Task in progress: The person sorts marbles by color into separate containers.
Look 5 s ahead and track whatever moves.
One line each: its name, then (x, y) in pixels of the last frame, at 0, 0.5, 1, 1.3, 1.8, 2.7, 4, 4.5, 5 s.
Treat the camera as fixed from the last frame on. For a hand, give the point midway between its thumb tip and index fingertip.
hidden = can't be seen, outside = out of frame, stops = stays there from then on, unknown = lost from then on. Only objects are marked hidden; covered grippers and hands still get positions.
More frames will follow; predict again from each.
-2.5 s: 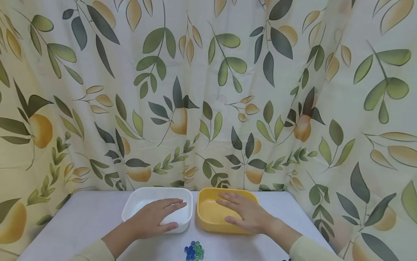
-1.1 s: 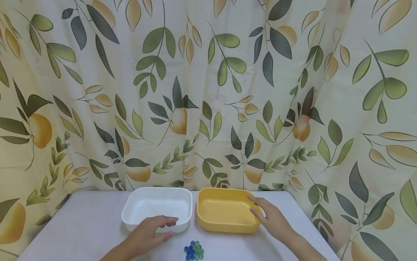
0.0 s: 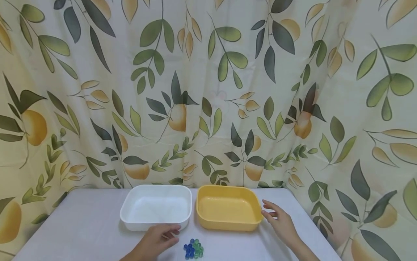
left hand: (189, 234) (191, 236) (193, 237) (194, 239) (196, 241) (196, 243) (195, 244) (193, 242) (193, 240)

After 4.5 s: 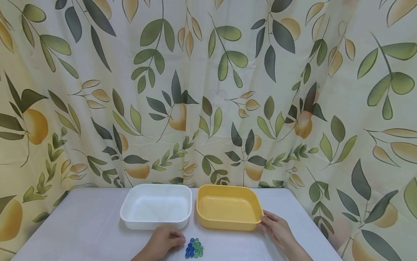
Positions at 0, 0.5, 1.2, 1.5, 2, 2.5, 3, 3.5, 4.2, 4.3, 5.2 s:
blue glass marble: (184, 242) (185, 239) (188, 232) (189, 228) (193, 221) (196, 214) (202, 208) (206, 204) (206, 198) (206, 197) (239, 198)
left hand: (193, 241) (193, 239) (195, 232) (196, 228) (199, 220) (201, 214) (208, 209) (211, 205) (209, 200) stops

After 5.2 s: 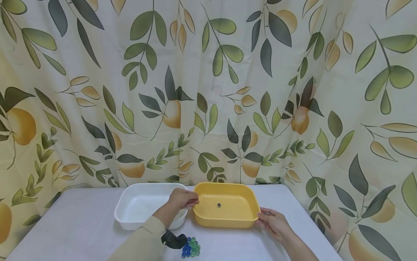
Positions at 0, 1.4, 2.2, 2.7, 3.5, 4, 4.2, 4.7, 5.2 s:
left hand: (205, 196) (197, 223) (187, 242) (190, 249) (192, 253) (191, 253) (191, 252) (191, 250) (189, 248)

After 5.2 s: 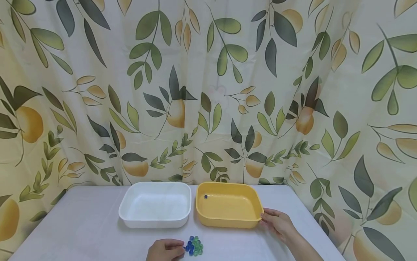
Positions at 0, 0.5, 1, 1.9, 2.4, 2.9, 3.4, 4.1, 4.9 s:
blue glass marble: (186, 248) (186, 247) (187, 244) (189, 234) (193, 222) (195, 208) (197, 199) (198, 193) (248, 211)
left hand: (192, 247) (193, 246) (193, 243) (197, 232) (200, 220) (202, 207) (202, 198) (203, 193) (203, 190)

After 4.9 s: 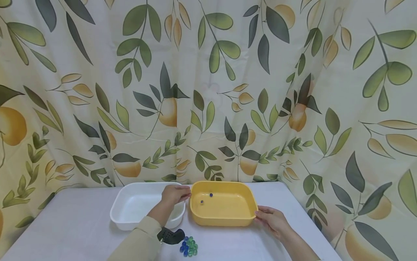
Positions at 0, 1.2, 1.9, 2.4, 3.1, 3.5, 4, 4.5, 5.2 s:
left hand: (197, 190) (197, 193) (198, 198) (193, 211) (185, 233) (186, 242) (189, 247) stops

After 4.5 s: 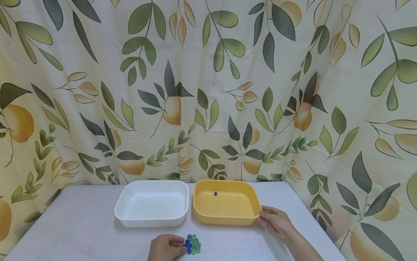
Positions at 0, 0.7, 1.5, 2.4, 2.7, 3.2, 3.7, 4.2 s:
blue glass marble: (186, 244) (185, 245) (185, 244) (186, 240) (188, 235) (193, 227) (197, 215) (197, 205)
left hand: (193, 246) (193, 245) (192, 244) (193, 238) (194, 235) (200, 226) (204, 213) (204, 203)

